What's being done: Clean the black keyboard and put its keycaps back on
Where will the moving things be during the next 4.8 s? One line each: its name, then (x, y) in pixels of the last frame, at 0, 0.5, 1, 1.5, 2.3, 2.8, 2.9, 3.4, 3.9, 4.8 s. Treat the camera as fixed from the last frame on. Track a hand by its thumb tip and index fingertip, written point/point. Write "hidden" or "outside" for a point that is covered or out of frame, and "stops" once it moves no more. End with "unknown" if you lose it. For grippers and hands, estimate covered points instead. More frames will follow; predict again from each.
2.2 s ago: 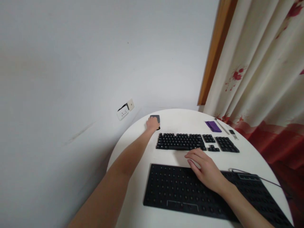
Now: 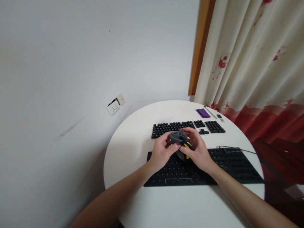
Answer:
gray and yellow cleaning cloth: (180, 144) (194, 140) (166, 147) (156, 155) (156, 160) (161, 149) (157, 155) (160, 152) (157, 164) (156, 166)
left hand: (181, 143)/(180, 134) (158, 132)/(159, 135) (150, 151)/(149, 153) (149, 152)/(150, 154) (150, 153)/(151, 152) (150, 153)/(149, 151) (149, 152)/(149, 151) (151, 153)/(148, 154) stops
right hand: (180, 147)/(183, 131) (191, 139)/(190, 130) (169, 152)/(163, 141) (155, 159)/(150, 152) (158, 166)/(150, 158) (162, 153)/(158, 147) (158, 157)/(152, 152) (162, 156)/(159, 151) (158, 173)/(152, 166) (159, 175)/(155, 169)

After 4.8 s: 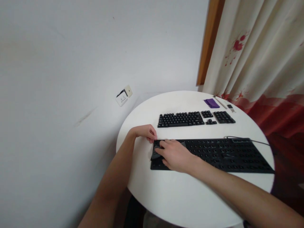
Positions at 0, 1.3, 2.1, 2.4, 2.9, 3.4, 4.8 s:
gray and yellow cleaning cloth: (161, 151) (157, 172) (162, 171) (165, 141) (164, 140) (168, 139) (169, 166)
right hand: (163, 159)/(160, 154) (160, 175)/(153, 170) (167, 173)/(158, 169) (167, 146)/(164, 141) (166, 147)/(161, 140) (171, 145)/(166, 142) (173, 166)/(164, 167)

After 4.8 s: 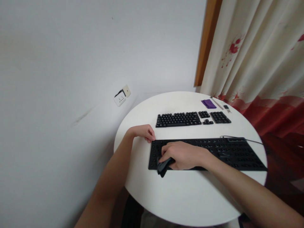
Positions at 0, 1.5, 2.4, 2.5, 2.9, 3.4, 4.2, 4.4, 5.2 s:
gray and yellow cleaning cloth: (166, 165) (166, 162) (169, 141) (164, 150) (168, 137) (163, 150) (168, 160) (174, 142) (170, 166)
right hand: (170, 165)/(162, 166) (169, 162)/(161, 163) (173, 144)/(168, 139) (168, 154)/(162, 148) (172, 141)/(167, 137) (166, 154)/(160, 149) (174, 162)/(165, 163) (179, 146)/(170, 143) (176, 167)/(169, 170)

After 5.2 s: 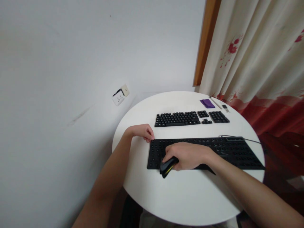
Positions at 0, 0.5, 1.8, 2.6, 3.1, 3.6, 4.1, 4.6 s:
gray and yellow cleaning cloth: (170, 165) (169, 160) (169, 148) (169, 152) (170, 153) (171, 146) (170, 143) (172, 141)
right hand: (175, 166)/(168, 169) (173, 162)/(166, 164) (174, 151)/(167, 150) (174, 156)/(169, 154) (175, 157)/(170, 155) (175, 151)/(171, 148) (175, 147)/(170, 143) (177, 144)/(173, 141)

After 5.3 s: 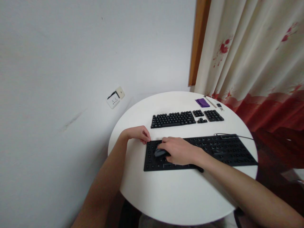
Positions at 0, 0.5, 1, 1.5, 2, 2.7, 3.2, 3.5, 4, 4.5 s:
gray and yellow cleaning cloth: (163, 153) (166, 148) (167, 144) (170, 137) (171, 135) (163, 148) (158, 158) (166, 142) (165, 158) (167, 159)
right hand: (168, 156)/(162, 153) (171, 152)/(165, 148) (171, 149)/(167, 144) (175, 138)/(170, 135) (175, 138)/(171, 136) (168, 149)/(163, 147) (162, 161)/(158, 157) (170, 146)/(167, 143) (169, 160)/(164, 156) (170, 160)/(166, 156)

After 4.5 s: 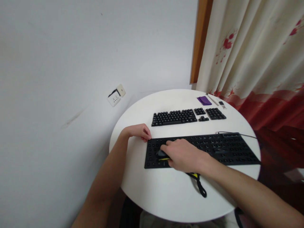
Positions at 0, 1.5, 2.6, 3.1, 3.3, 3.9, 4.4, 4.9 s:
gray and yellow cleaning cloth: (168, 156) (180, 160) (179, 158) (176, 162) (181, 147) stops
right hand: (170, 158)/(166, 154) (171, 157)/(168, 150) (171, 153)/(169, 148) (167, 158)/(165, 153) (176, 140)/(176, 136) stops

